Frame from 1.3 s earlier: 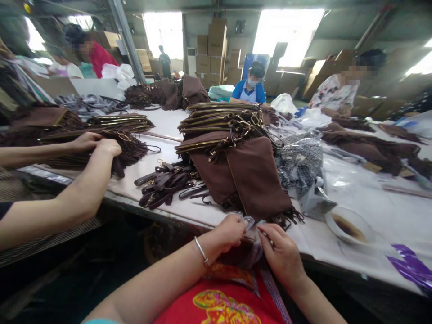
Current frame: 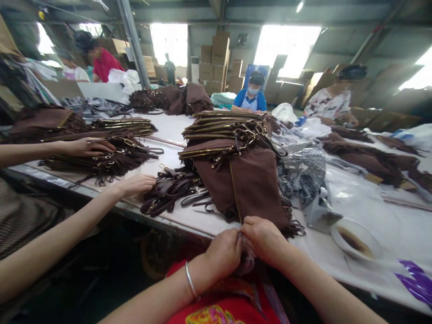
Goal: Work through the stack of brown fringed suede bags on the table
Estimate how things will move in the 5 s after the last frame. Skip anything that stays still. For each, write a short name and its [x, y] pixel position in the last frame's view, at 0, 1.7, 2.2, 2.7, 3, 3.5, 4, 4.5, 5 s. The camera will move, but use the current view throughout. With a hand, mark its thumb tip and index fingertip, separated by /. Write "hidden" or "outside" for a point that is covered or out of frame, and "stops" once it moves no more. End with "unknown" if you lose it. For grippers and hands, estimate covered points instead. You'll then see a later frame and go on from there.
brown fringed suede bag: [257, 188] hidden [257, 194] [257, 192] [255, 193] [255, 193] [256, 196] [252, 193] [256, 201]
right hand: [245, 236]/[247, 241] [333, 218]/[331, 223] [310, 232]/[311, 241] [242, 238]/[247, 255] [239, 234]/[246, 252] [239, 241]/[239, 252] [245, 243]/[240, 248] [263, 204]/[258, 207] [239, 242]/[237, 246]

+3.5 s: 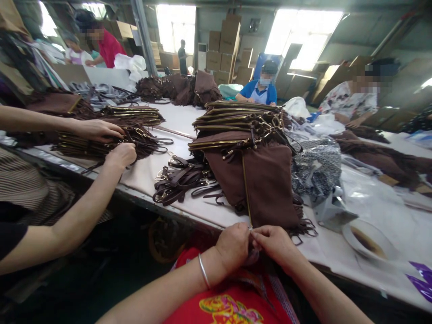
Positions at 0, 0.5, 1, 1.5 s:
right hand: [251, 233]/[251, 243] [258, 235]/[252, 239] [279, 198]/[273, 201] [252, 234]/[249, 238]

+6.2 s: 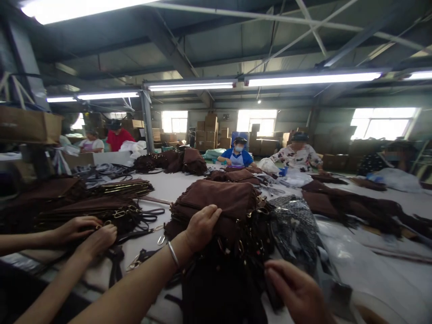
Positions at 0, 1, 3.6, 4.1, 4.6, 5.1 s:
stack of brown fringed suede bags: [215, 207] [215, 214] hidden hidden hidden [223, 219]
small translucent wrapping sheet: hidden hidden [360, 258] [357, 261] [377, 299] [282, 315]
left hand: [214, 225]/[223, 211] [242, 234]/[240, 241] unknown

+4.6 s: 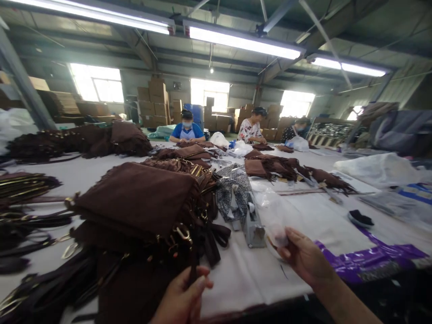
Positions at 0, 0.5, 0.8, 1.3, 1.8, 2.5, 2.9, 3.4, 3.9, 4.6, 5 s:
stack of brown fringed suede bags: hidden [139, 210] [135, 210] [142, 203] [137, 204] [133, 211] [124, 215] stops
small translucent wrapping sheet: [277, 236] [205, 287] [206, 287] [202, 283] [202, 278] [207, 297] [185, 322] outside outside outside outside
right hand: [284, 229]/[282, 236] [213, 289]/[206, 288] [213, 272]/[212, 277] [240, 259]/[238, 261] [271, 251]/[274, 245] [204, 280]/[204, 277] [178, 304]/[183, 313] [175, 309]/[182, 323] [171, 310]/[179, 323] [163, 307]/[171, 314] [162, 312]/[170, 320]

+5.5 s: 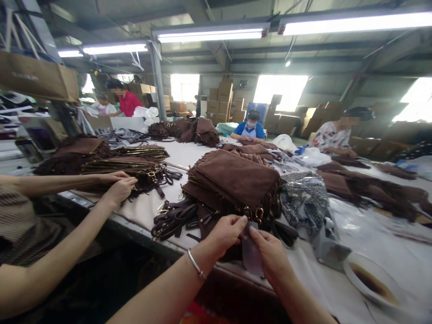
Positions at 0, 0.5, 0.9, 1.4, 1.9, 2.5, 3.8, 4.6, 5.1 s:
small translucent wrapping sheet: [252, 248] [245, 233] [241, 225] [240, 217] [240, 217] [235, 226] [245, 213] [242, 216] [239, 218]
left hand: [249, 218]/[250, 227] [239, 219]/[242, 223] [244, 213]/[245, 220] [245, 210]/[247, 216] [241, 217]/[244, 220] [242, 213]/[241, 223] [251, 213]/[245, 222] [243, 216]/[242, 226] [237, 221]/[238, 225]
right hand: [250, 228]/[246, 233] [250, 225]/[244, 229] [244, 221]/[240, 227] [254, 217]/[245, 209] [246, 212]/[244, 215] [247, 218]/[241, 214] [342, 229]/[345, 239] [292, 248]/[289, 254] [239, 216]/[245, 229]

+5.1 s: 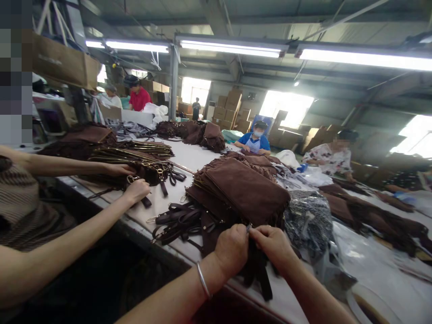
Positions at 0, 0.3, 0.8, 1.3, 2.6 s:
small translucent wrapping sheet: [248, 231] [248, 231] [249, 236] [247, 242] hidden
left hand: [247, 234]/[246, 238] [243, 235]/[245, 238] [252, 232]/[251, 246] [248, 236]/[251, 246] [252, 258]/[255, 252]
right hand: [250, 229]/[255, 244] [249, 227]/[255, 242] [252, 235]/[253, 248] [249, 241]/[250, 248] [266, 264]/[268, 255]

